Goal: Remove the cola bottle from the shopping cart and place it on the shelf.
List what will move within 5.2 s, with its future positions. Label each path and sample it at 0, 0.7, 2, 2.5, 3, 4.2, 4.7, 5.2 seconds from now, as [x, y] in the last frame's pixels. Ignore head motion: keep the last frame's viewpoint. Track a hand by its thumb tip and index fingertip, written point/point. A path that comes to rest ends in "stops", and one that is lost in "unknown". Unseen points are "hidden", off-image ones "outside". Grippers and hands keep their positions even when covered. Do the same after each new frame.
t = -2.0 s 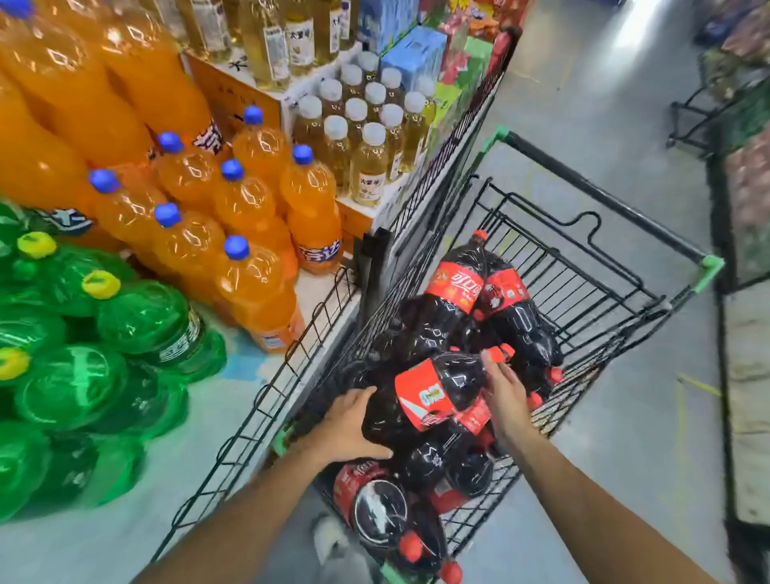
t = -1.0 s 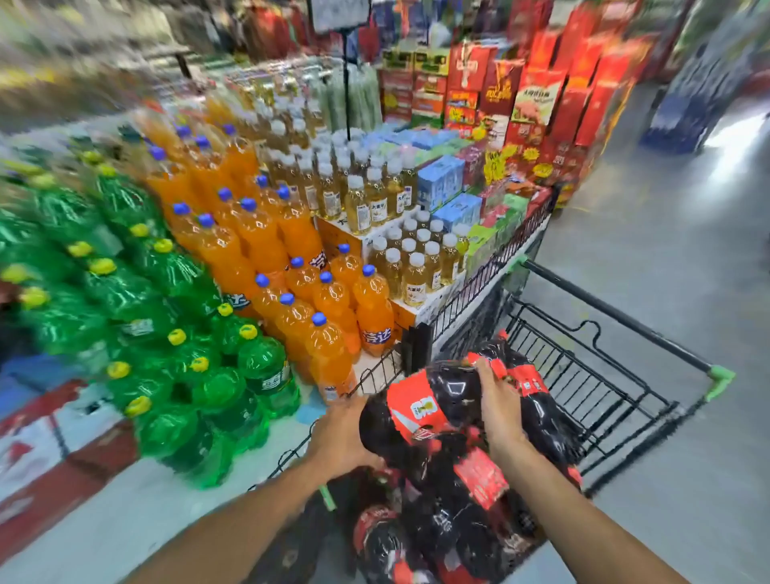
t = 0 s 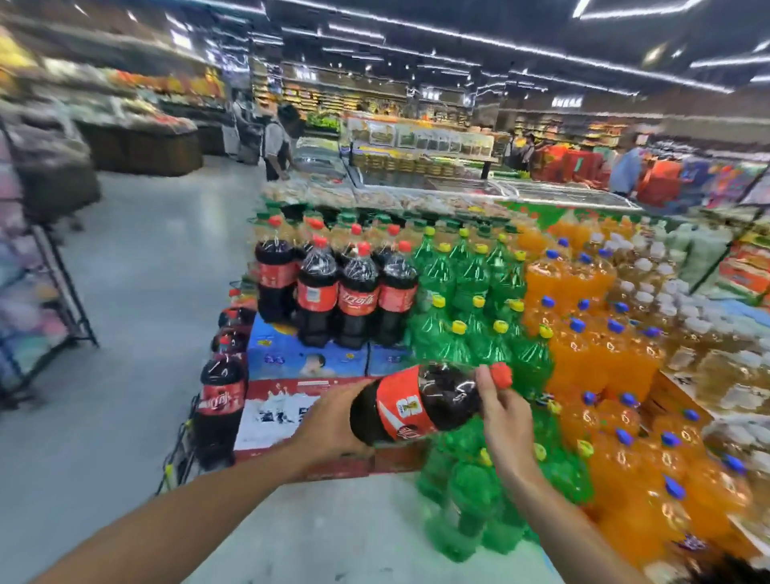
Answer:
red-capped cola bottle: [411, 403] [277, 357] [261, 343] [260, 339] [260, 341] hidden hidden hidden
left hand: [376, 451]/[381, 389] [270, 399]/[263, 364] [280, 376]/[251, 354] [277, 393]/[277, 388] [278, 398]/[275, 398] [630, 560]/[608, 508] outside outside
right hand: [480, 373]/[470, 403] [292, 320]/[292, 333] [246, 330]/[262, 302] [242, 326]/[260, 298] [241, 327]/[262, 300] outside/[697, 547] outside outside

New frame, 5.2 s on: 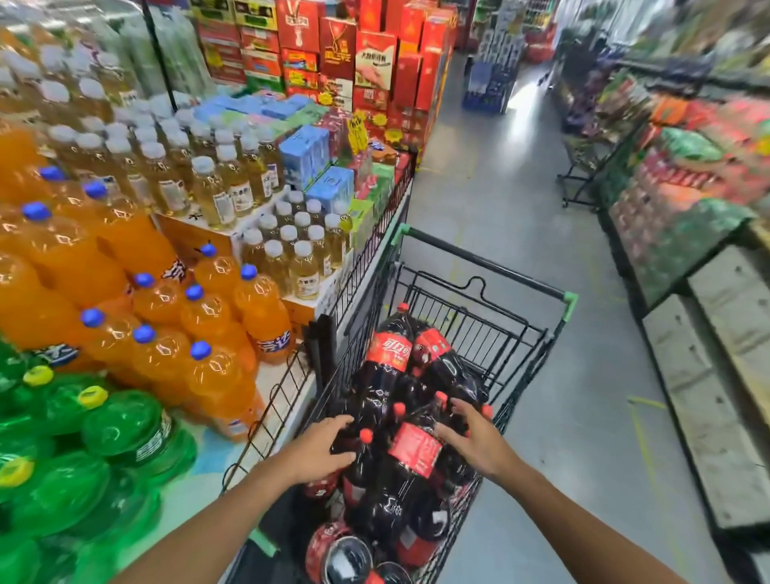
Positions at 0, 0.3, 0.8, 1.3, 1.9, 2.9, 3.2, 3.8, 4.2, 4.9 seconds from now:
red-capped cola bottle: [385, 364] [385, 364] [388, 359] [389, 356] [325, 362] hidden hidden outside outside outside
left hand: [356, 456]/[353, 415] [379, 417]/[361, 386] [403, 380]/[364, 361] [406, 385]/[370, 356] [332, 423]/[279, 352] unknown
right hand: [435, 426]/[452, 399] [423, 353]/[434, 339] [391, 308]/[408, 308] [389, 308]/[398, 306] [353, 287]/[356, 294] unknown

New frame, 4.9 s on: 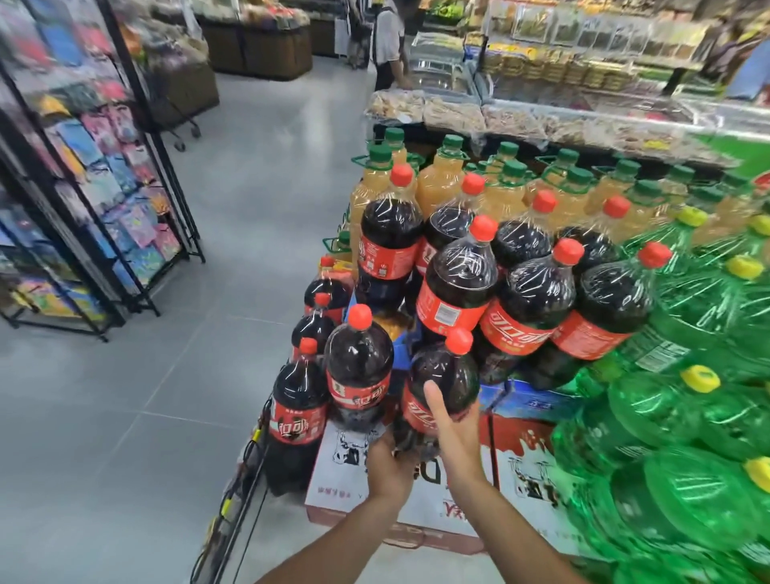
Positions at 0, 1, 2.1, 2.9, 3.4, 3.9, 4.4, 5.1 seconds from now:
left hand: [406, 449]/[405, 439] [410, 476]/[391, 422] outside/[589, 509] unknown
right hand: [419, 383]/[446, 371] [419, 385]/[451, 369] outside/[746, 543] unknown

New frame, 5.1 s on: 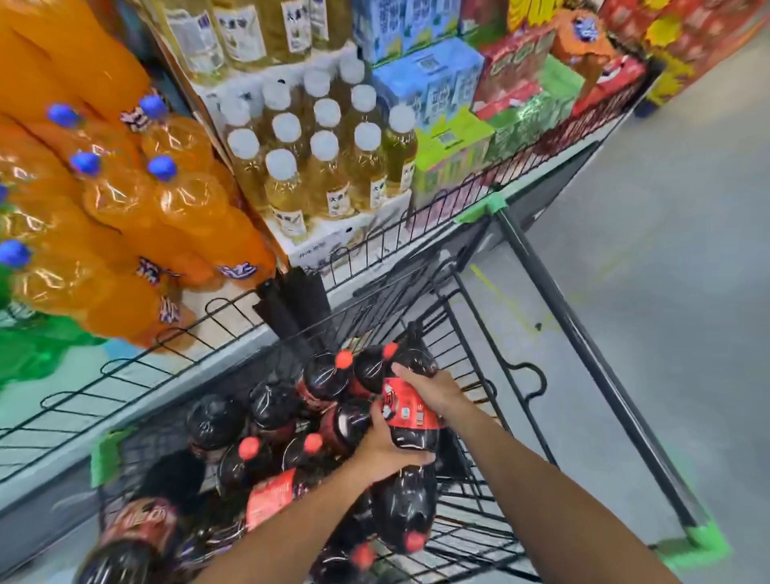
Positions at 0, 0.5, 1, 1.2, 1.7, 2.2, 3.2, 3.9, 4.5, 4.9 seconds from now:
black-capped cola bottle: [409, 421] [413, 418] [363, 374] [262, 387] outside hidden hidden outside outside outside
left hand: [431, 462]/[383, 403] [438, 467]/[391, 399] [388, 457]/[336, 337] [296, 486]/[226, 333] outside unknown
right hand: [391, 367]/[413, 381] [401, 369]/[416, 379] [352, 334]/[375, 320] [240, 342]/[279, 317] unknown

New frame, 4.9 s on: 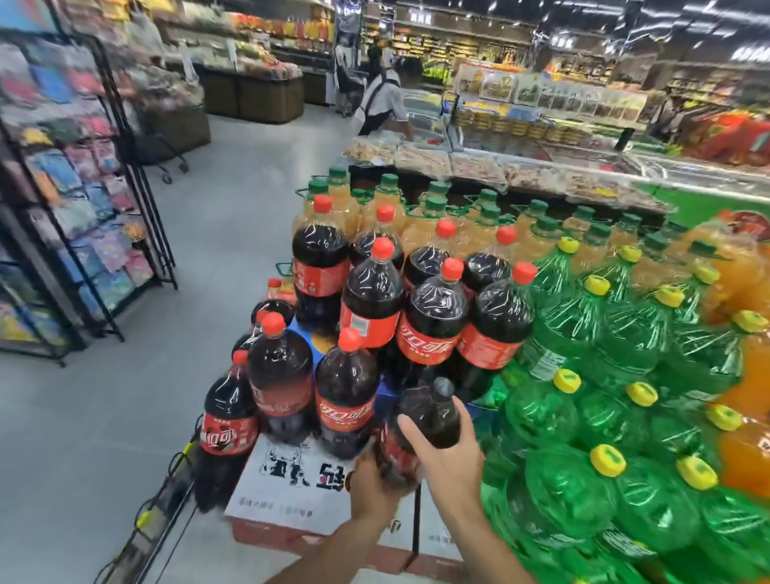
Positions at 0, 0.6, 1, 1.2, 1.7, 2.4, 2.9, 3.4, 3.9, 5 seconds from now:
black-capped cola bottle: [415, 436] [410, 409] [408, 412] [408, 409] [408, 416] stops
left hand: [404, 455]/[401, 454] [421, 453]/[405, 450] [400, 485]/[394, 453] [385, 515]/[395, 486] [356, 550]/[375, 480] unknown
right hand: [402, 423]/[446, 397] [392, 401]/[420, 388] [393, 398]/[423, 388] [394, 397]/[430, 385] [399, 552]/[434, 483] unknown

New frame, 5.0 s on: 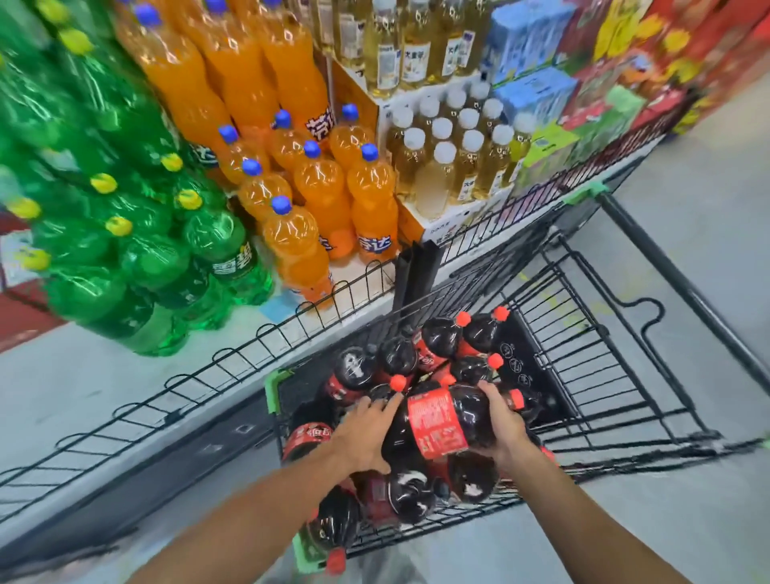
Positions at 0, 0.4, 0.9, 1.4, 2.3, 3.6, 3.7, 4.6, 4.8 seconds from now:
red-capped cola bottle: [436, 423] [357, 377] outside outside outside outside outside outside outside
left hand: [390, 473]/[397, 388] [298, 442]/[300, 333] outside outside outside outside/[6, 240] outside/[5, 236] outside outside
right hand: [473, 385]/[477, 410] [401, 328]/[412, 349] outside outside outside outside outside outside outside

